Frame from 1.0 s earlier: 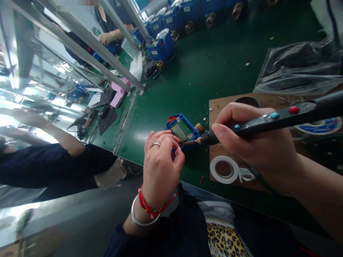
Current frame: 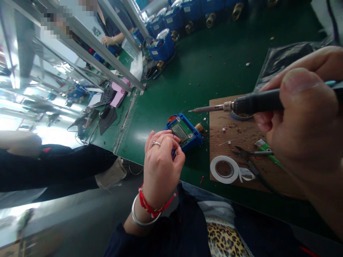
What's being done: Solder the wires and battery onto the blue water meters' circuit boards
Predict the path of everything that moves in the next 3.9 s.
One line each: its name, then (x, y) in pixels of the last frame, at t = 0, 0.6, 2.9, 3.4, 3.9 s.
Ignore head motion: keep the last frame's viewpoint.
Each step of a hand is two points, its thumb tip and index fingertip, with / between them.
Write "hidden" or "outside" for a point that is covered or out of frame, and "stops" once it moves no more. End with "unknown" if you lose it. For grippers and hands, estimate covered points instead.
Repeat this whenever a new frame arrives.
black soldering iron: (270, 110) (278, 94) hidden hidden hidden
left hand: (176, 148)/(180, 148) (177, 148)/(180, 149) (153, 180)/(149, 173) (158, 167)/(145, 152) (164, 145)/(159, 127)

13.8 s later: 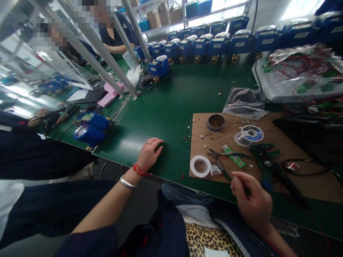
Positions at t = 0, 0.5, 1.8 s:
left hand: (161, 147)/(163, 142) (189, 131)/(189, 129) (203, 137)/(206, 139)

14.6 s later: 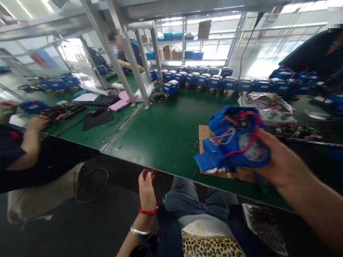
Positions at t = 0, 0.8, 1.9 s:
blue water meter: (237, 138) (180, 149) (178, 148)
left hand: (149, 172)/(148, 169) (164, 165)/(160, 154) (153, 158)/(147, 155)
right hand: (233, 132)/(223, 133) (184, 142)/(180, 147) (187, 142)/(187, 142)

